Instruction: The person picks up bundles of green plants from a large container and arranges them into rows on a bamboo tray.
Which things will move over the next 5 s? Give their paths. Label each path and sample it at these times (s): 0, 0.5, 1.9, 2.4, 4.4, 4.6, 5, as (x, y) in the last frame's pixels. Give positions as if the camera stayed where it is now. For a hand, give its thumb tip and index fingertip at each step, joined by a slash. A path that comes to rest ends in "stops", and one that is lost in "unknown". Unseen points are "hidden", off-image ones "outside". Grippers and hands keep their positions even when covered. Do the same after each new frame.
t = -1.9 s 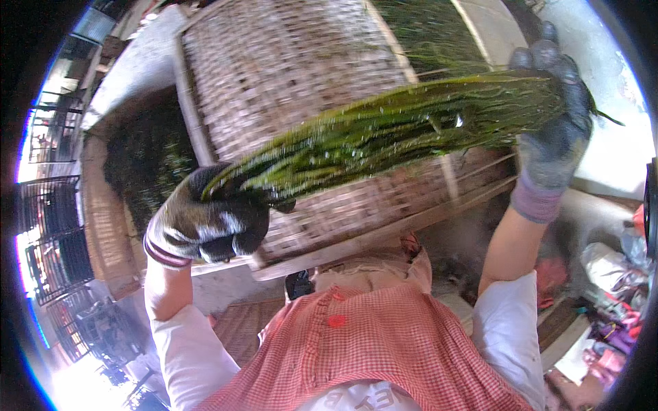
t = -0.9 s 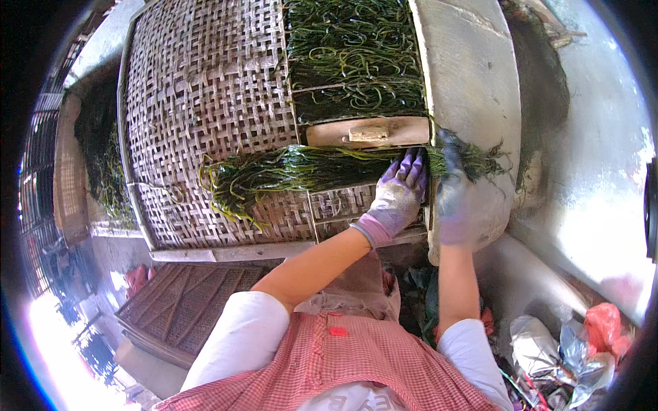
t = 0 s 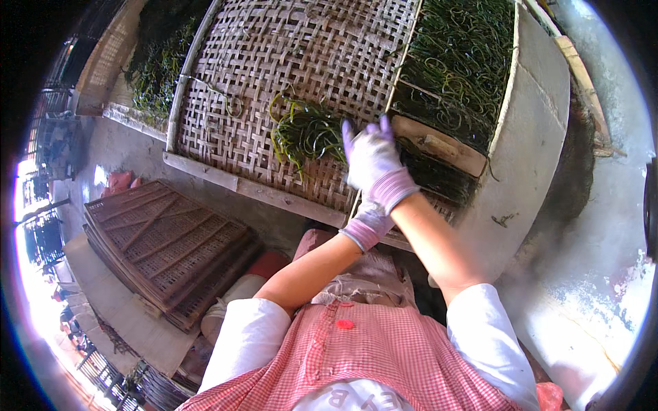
bundle of green seaweed strands: (344, 141) (408, 167) (416, 175) (416, 175) hidden hidden hidden
bundle of green seaweed strands: hidden hidden hidden hidden (175, 66) (154, 59) hidden
left hand: (406, 194)/(404, 177) (391, 194)/(387, 190) (359, 173)/(369, 124) (453, 179)/(473, 159) (133, 105)/(136, 94) (129, 96)/(134, 87) unknown
right hand: (351, 167)/(350, 123) (438, 193)/(447, 157) (463, 185)/(477, 165) (440, 210)/(442, 195) (187, 64)/(190, 56) (167, 53)/(165, 42) unknown

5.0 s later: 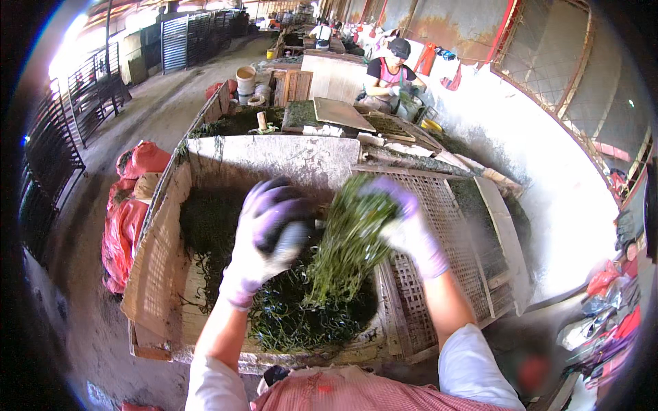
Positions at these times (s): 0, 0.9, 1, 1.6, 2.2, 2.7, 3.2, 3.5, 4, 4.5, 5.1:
bundle of green seaweed strands: (347, 236) (352, 267) (358, 272) (347, 231) (394, 224) (423, 295) (522, 269) (503, 289) (492, 297) (483, 303) (483, 310)
left hand: (312, 231)/(312, 212) (352, 245)/(358, 251) (343, 233)/(352, 241) (397, 160)/(387, 157) (434, 161)/(408, 149) (396, 318)/(393, 321) (505, 285)/(500, 286) (482, 307)/(474, 305) (508, 301)/(506, 293) (501, 311)/(496, 306) (492, 307)/(487, 304)
right hand: (396, 216)/(376, 188) (356, 232)/(349, 216) (351, 254)/(341, 239) (338, 273)/(329, 260) (371, 293)/(366, 281) (447, 264)/(441, 261) (542, 261)/(537, 252) (519, 277)/(515, 271) (522, 280)/(518, 276) (512, 295)/(512, 288) (485, 315)/(478, 301)

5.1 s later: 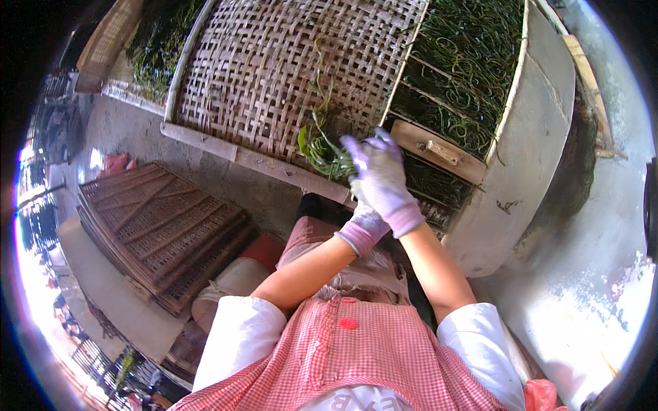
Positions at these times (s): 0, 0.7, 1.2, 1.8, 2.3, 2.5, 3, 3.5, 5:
bundle of green seaweed strands: (344, 164) (419, 180) (423, 179) (423, 179) hidden hidden hidden hidden hidden
bundle of green seaweed strands: hidden hidden hidden hidden hidden hidden hidden (145, 36) (119, 18)
wooden hand press with handle: (439, 152) (439, 152) (439, 152) (439, 152) (408, 169) (423, 181) stops
left hand: (396, 193)/(395, 179) (404, 214)/(404, 190) (373, 178)/(372, 134) (386, 178)/(399, 131) (351, 197)/(354, 188) (275, 194)/(289, 167) (133, 130)/(134, 122) (123, 86)/(126, 77) (122, 8)/(127, 12)
right hand: (352, 182)/(349, 139) (458, 195)/(468, 179) (450, 183)/(458, 163) (444, 181)/(452, 162) (421, 177)/(427, 164) (372, 117)/(376, 94) (182, 49)/(176, 37) (155, 9)/(165, 6) outside

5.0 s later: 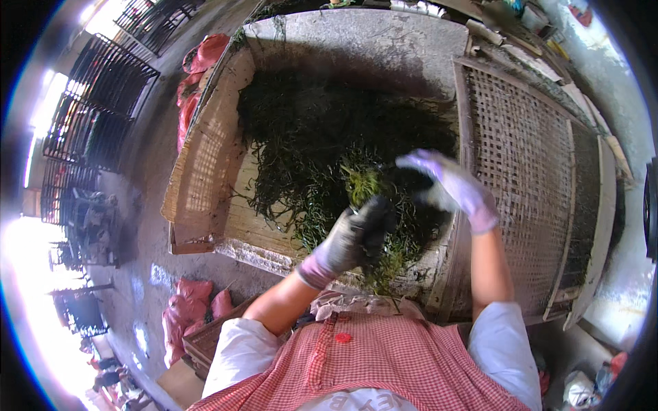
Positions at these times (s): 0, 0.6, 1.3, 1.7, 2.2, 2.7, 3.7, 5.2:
bundle of green seaweed strands: (372, 216) (293, 129) (327, 164) (344, 262) (523, 281) (540, 299) (517, 295) (520, 289)
left hand: (375, 198)/(390, 210) (336, 47)/outside (383, 124)/(409, 104) (345, 345)/(346, 332) (514, 361)/(510, 344) (543, 321)/(542, 311) (557, 315)/(556, 310) (550, 326)/(548, 316)
right hand: (416, 165)/(404, 147) (343, 180)/(338, 166) (423, 314)/(358, 272) (482, 251)/(463, 241) (605, 333)/(610, 306) (584, 304)/(584, 295) (544, 314)/(549, 302) (570, 314)/(572, 307)

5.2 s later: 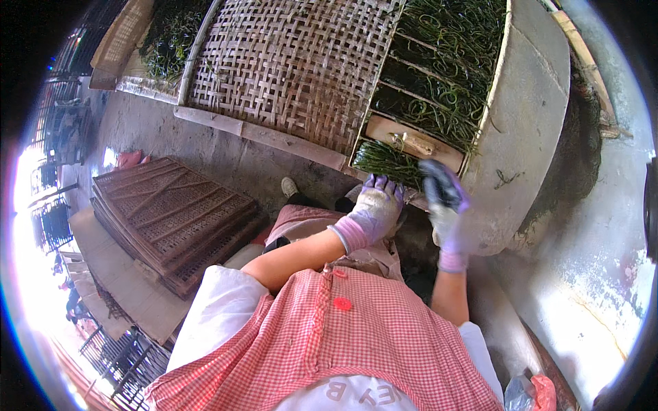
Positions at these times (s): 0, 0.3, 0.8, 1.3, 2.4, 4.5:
wooden hand press with handle: (414, 143) (406, 140) (405, 170) (379, 133) (248, 19) (248, 19)
ladder-like bamboo divider frame: (444, 57) (444, 57) (444, 57) (444, 57) (440, 61) (345, 3)
left hand: (392, 207)/(393, 188) (380, 195)/(387, 175) (353, 179)/(353, 165) (353, 119)/(359, 128) (345, 154)/(342, 122) (266, 33)/(263, 9)
right hand: (423, 184)/(424, 167) (428, 160)/(430, 145) (410, 183)/(411, 165) (385, 148)/(388, 126) (472, 205)/(470, 195) (262, 147)/(272, 128)

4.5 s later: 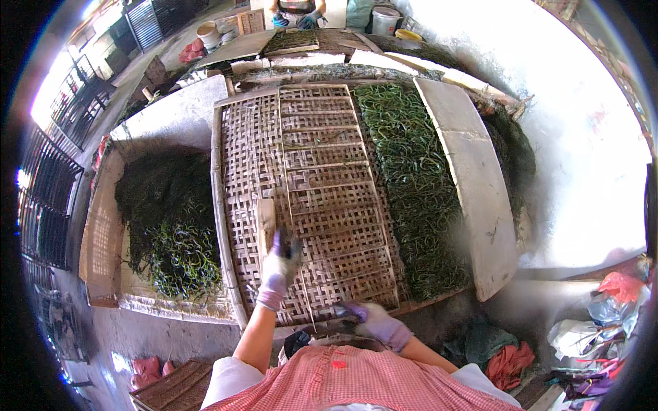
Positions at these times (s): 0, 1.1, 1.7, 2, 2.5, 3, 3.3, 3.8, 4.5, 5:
ladder-like bamboo divider frame: (331, 190) (327, 174) (321, 177) (325, 177) (322, 177) (328, 170) (329, 185) stops
large white board: (475, 180) (475, 180) (475, 180) (475, 180) (475, 180) (475, 180) (475, 180) (470, 176) (512, 191) (453, 198)
left hand: (293, 245)/(274, 223) (297, 253)/(285, 234) (297, 258)/(282, 244) (299, 256)/(286, 239) (295, 258)/(283, 240) (302, 250)/(288, 231) (309, 251)/(293, 227) (305, 251)/(287, 221) (470, 219)/(476, 218) (406, 272)/(404, 272)
right hand: (348, 330)/(341, 314) (356, 113)/(358, 95) (362, 84)/(361, 70) (357, 78)/(357, 78) (360, 127)/(353, 111) (363, 111)/(362, 109) (423, 117)/(432, 105) (509, 265)/(508, 257) (537, 284)/(540, 267) (468, 301)/(455, 296)

